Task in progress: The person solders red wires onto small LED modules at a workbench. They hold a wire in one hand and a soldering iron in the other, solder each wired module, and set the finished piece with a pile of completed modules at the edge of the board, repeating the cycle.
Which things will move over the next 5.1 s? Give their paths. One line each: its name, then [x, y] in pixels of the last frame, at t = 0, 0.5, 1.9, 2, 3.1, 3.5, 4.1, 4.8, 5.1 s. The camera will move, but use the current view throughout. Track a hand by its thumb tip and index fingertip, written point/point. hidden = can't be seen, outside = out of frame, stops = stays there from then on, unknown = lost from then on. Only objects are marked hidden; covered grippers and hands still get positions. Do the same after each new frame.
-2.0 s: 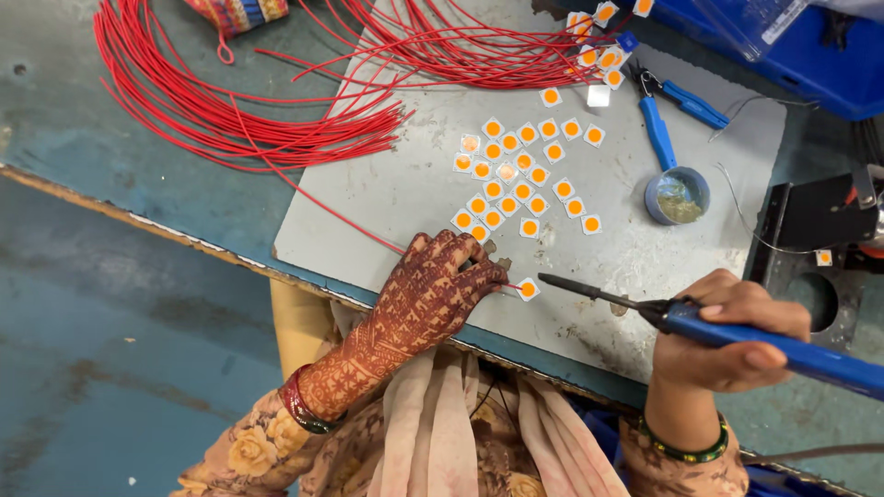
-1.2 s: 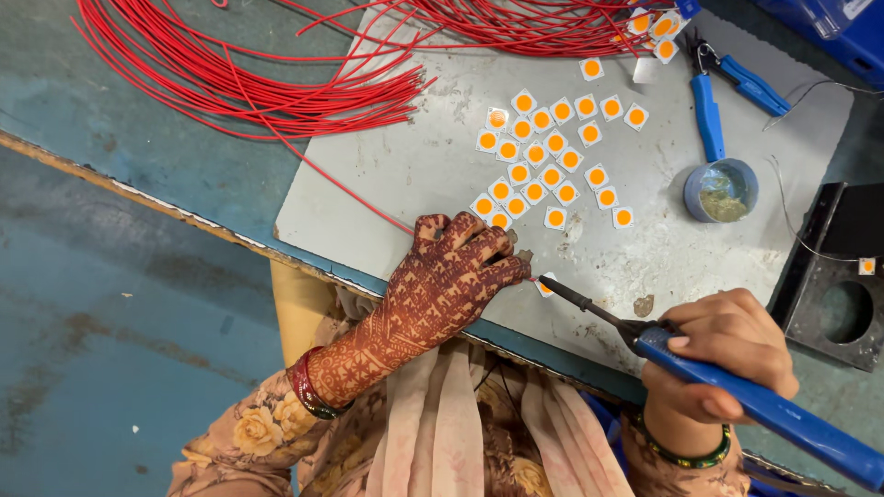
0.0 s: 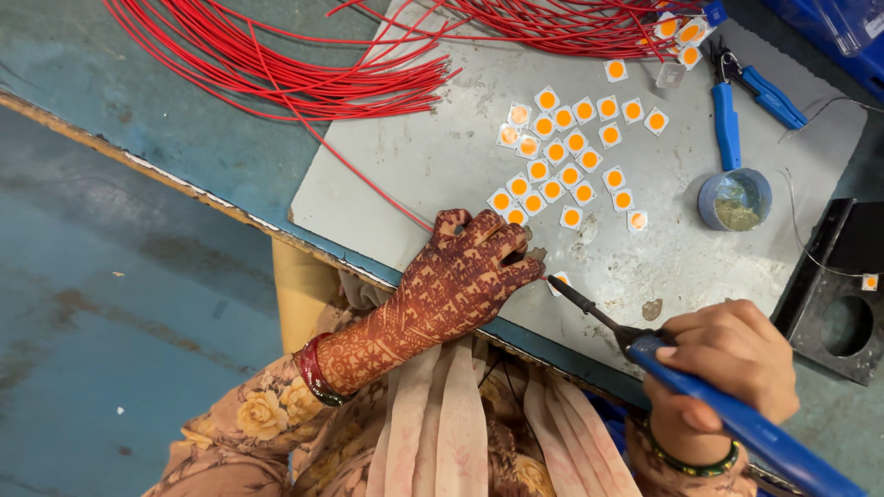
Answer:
blue soldering iron: [698, 391] [721, 394] [768, 316] [768, 321] [761, 318] [753, 323] [706, 326] [677, 321] [673, 319]
red wire: [366, 179] [365, 176] [359, 201] stops
white and orange LED module: [515, 215] [515, 215] [515, 215] [515, 215] [523, 235] [528, 256] stops
left hand: [511, 279]/[534, 266] [510, 281]/[535, 267] [423, 99]/[422, 78] [455, 144]/[463, 125] [512, 252]/[521, 220] [498, 251]/[526, 220] [478, 245]/[502, 231] stops
right hand: [697, 409]/[680, 344] [750, 437]/[741, 356] [825, 359]/[799, 307] [826, 366]/[809, 309] [819, 368]/[778, 311] [818, 372]/[783, 315] [727, 360]/[717, 286] [693, 349]/[679, 280] [684, 342]/[672, 275]

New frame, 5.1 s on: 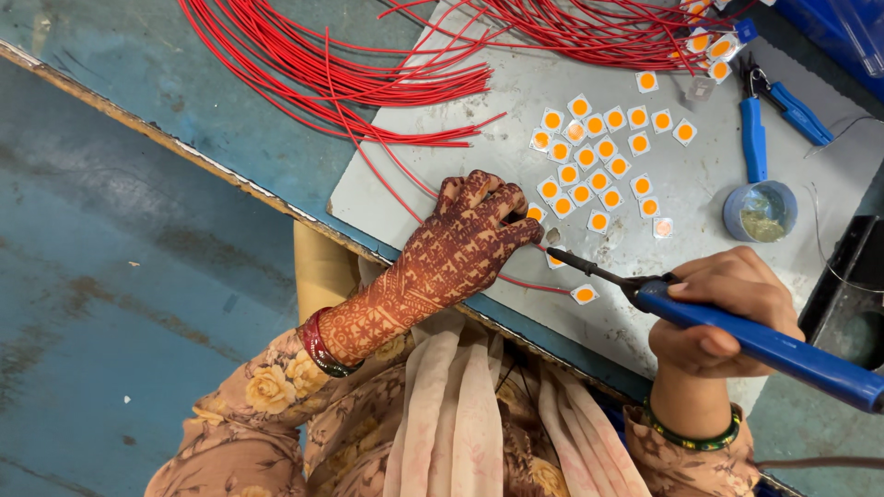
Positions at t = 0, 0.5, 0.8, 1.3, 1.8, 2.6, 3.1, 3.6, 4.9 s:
blue soldering iron: [707, 320] [685, 326] [760, 326] [825, 324] [787, 318] [777, 320] [734, 289] [675, 271] [623, 297]
red wire: [410, 177] [409, 171] [409, 171] [430, 184] [413, 172] stops
red wire: hidden hidden hidden hidden hidden [361, 151] [363, 162] [369, 167] [370, 165]
white and orange LED module: [555, 258] [555, 258] [555, 258] [580, 282] [566, 324] stops
left hand: [503, 247]/[532, 234] [512, 244]/[535, 233] [514, 246]/[534, 233] [526, 281]/[548, 260] [465, 160]/[464, 138] [505, 210]/[510, 190] [500, 236]/[507, 215] [501, 241]/[509, 216] [505, 240]/[505, 220]
right hand: [721, 341]/[704, 279] [669, 339]/[672, 282] [810, 368]/[787, 299] outside/[866, 332] [858, 351]/[848, 307] [849, 369]/[806, 310] [734, 313]/[730, 246] [655, 281]/[657, 225] [580, 287]/[597, 250]

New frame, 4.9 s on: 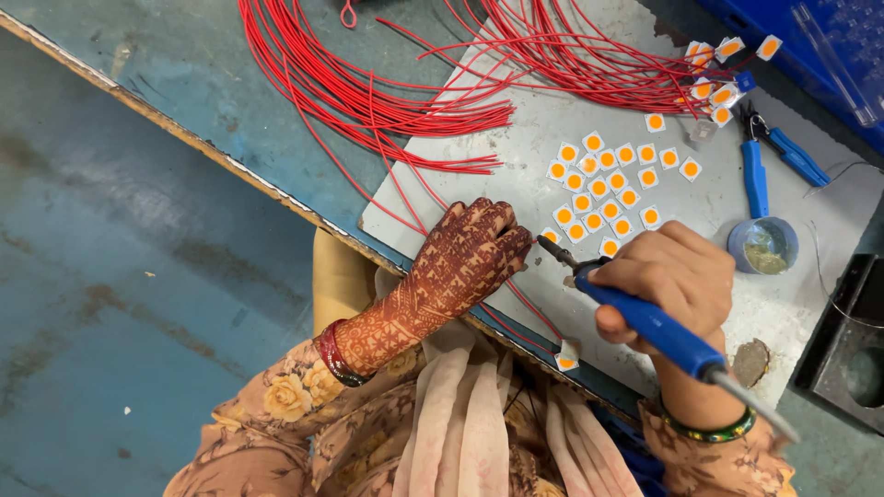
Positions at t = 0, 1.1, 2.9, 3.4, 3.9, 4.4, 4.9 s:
blue soldering iron: [635, 315] [829, 332] [868, 349] [863, 364] [878, 368] outside [857, 292]
red wire: [401, 221] [401, 221] hidden [547, 38] hidden hidden hidden
red wire: [428, 191] [428, 191] hidden [533, 36] hidden hidden hidden
red wire: [398, 186] [415, 237] hidden [556, 39] hidden hidden hidden
white and orange LED module: [548, 237] [587, 309] hidden hidden hidden hidden hidden
left hand: [520, 262]/[521, 243] [547, 323]/[568, 292] outside [653, 119]/[682, 97] [593, 256]/[643, 253] [641, 249]/[683, 236] [460, 155]/[467, 124]
right hand: [596, 303]/[611, 271] outside/[847, 336] outside/[882, 342] outside/[876, 362] outside outside outside/[834, 340]

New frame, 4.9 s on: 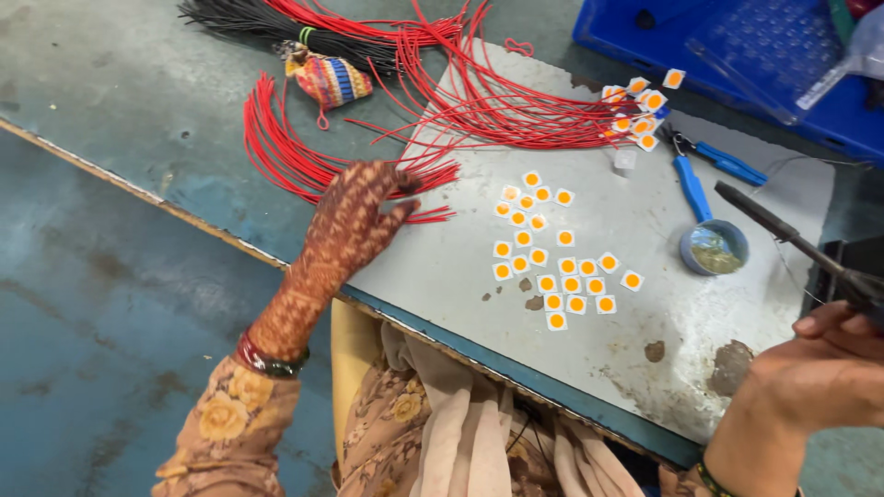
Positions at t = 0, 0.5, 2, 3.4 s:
blue soldering iron: [849, 279] [815, 318] [712, 405] [654, 384]
left hand: [418, 206]/[419, 181] [429, 229]/[426, 217] [518, 341]/[525, 323] [523, 339]/[531, 323]
right hand: outside/[845, 334] outside/[839, 314] [738, 451]/[702, 369] [629, 395]/[638, 346]

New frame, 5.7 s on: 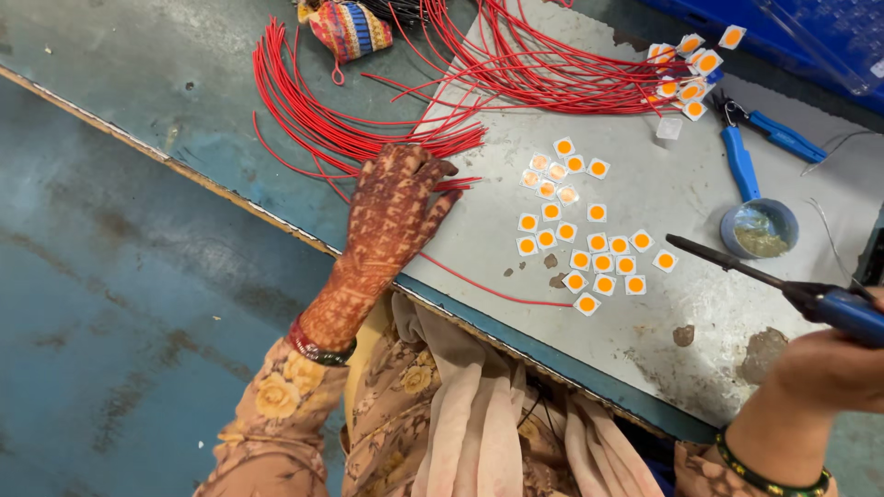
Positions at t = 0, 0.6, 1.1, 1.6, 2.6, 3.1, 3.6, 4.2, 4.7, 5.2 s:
blue soldering iron: [843, 309] [794, 344] [716, 342] [696, 330] [673, 328] [655, 331] [833, 334] [860, 337] outside outside
red wire: [421, 255] [421, 255] [421, 255] [421, 255] [421, 255] [421, 255] [421, 255] [400, 245] [448, 136] [497, 25]
red wire: hidden [421, 213] [430, 216] [431, 216] [430, 213] [429, 209] [428, 212] [432, 220] [460, 129] [492, 24]
white and orange LED module: [587, 304] [587, 304] [587, 304] [587, 304] [587, 304] [587, 304] [587, 304] [585, 307] [638, 169] [702, 4]
white and orange LED module: [575, 282] [575, 282] [575, 282] [575, 282] [575, 282] [575, 282] [575, 282] [580, 300] [634, 163] [696, 4]
left hand: [446, 200]/[445, 173] [523, 277]/[528, 259] [544, 293]/[546, 280] [544, 293]/[548, 278] [546, 292]/[549, 280] [552, 290]/[550, 275] [549, 294]/[552, 279] [519, 304]/[525, 288] unknown
right hand: [862, 336]/outside [881, 397]/[833, 326] [701, 345]/[688, 299] [674, 344]/[677, 294] [644, 332]/[653, 295] [614, 337]/[635, 298] outside/[876, 330] outside outside outside

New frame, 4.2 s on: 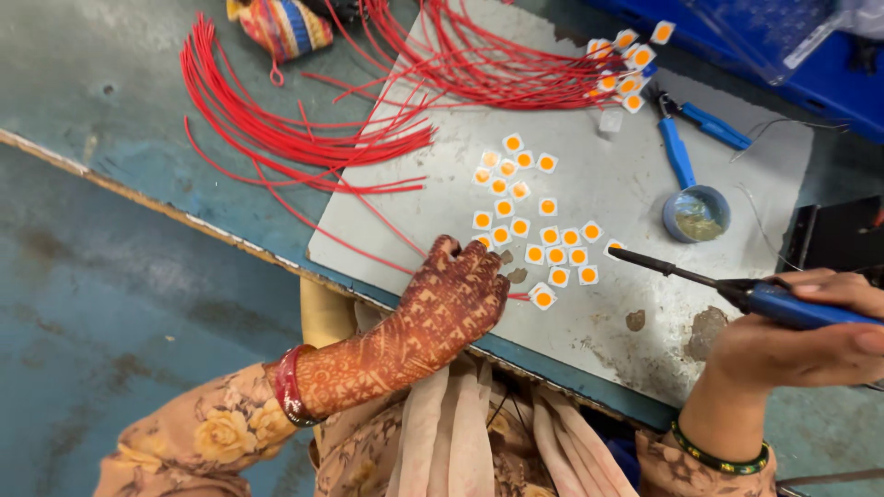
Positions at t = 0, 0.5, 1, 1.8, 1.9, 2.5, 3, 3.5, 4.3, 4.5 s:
blue soldering iron: [787, 306] [853, 314] [857, 312] [803, 252] [798, 247] [795, 315] [815, 328] [815, 337] [783, 350] [803, 352]
red wire: [352, 248] [391, 136] [431, 20] hidden hidden hidden hidden hidden hidden hidden
red wire: [387, 221] [408, 127] [433, 20] hidden hidden hidden hidden hidden hidden hidden
red wire: hidden hidden hidden hidden hidden [274, 183] [371, 239] [374, 241] [386, 247] [406, 242]
white and orange LED module: [543, 298] [584, 160] outside hidden hidden hidden hidden hidden hidden hidden
white and orange LED module: [537, 291] [580, 154] outside hidden hidden hidden hidden hidden hidden hidden
right hand: [877, 347]/[825, 310] outside/[860, 322] outside/[873, 318] unknown

